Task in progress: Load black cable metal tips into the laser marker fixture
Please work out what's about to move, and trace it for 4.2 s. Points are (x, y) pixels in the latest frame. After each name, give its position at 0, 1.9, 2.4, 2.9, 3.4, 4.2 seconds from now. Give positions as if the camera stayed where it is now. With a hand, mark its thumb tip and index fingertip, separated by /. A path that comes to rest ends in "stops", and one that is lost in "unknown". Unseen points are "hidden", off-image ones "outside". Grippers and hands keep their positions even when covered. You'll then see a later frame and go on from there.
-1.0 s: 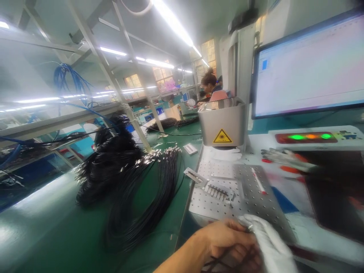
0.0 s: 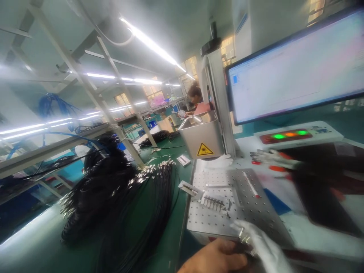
bunch of black cables with metal tips: (241, 249) (156, 192) (207, 212) (210, 217) stops
left hand: (252, 265)/(248, 263) (164, 190)/(163, 198) (212, 217)/(209, 215) (212, 220)/(211, 220) stops
right hand: (251, 226)/(241, 221) (235, 218)/(235, 210) (228, 215)/(228, 209) (229, 218)/(229, 211) (228, 211)/(229, 213) (226, 212)/(227, 217)

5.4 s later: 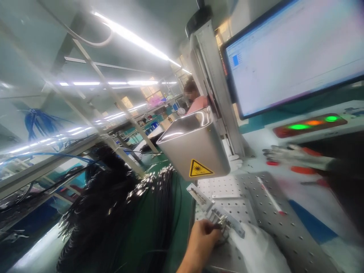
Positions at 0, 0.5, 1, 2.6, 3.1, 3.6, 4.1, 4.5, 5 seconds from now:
bunch of black cables with metal tips: (217, 230) (216, 230) (217, 230) (223, 231) (218, 232) (219, 233) (219, 231) (219, 233) (224, 239)
left hand: (222, 233)/(217, 234) (215, 229)/(218, 232) (219, 230)/(219, 234) (222, 240)/(223, 234) (217, 234)/(215, 232) (215, 234)/(216, 237) (217, 234)/(218, 237) (218, 236)/(221, 237) (221, 242)/(220, 243)

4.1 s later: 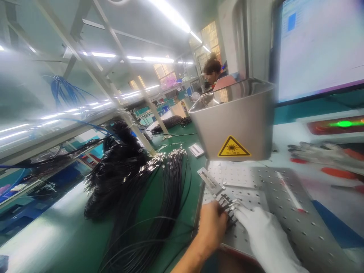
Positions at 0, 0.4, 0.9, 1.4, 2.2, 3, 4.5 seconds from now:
bunch of black cables with metal tips: (225, 212) (224, 214) (228, 220) (228, 218) (223, 217) (223, 214) (220, 215)
left hand: (224, 215)/(225, 217) (225, 216)/(227, 218) (227, 222)/(225, 222) (225, 218)/(231, 218) (219, 210)/(218, 211) (217, 212)/(218, 216) (216, 207)/(217, 212)
right hand: (250, 217)/(232, 211) (244, 217)/(230, 211) (242, 212)/(235, 201) (236, 210)/(233, 197) (235, 206)/(235, 198) (234, 206)/(234, 199) (237, 210)/(221, 205)

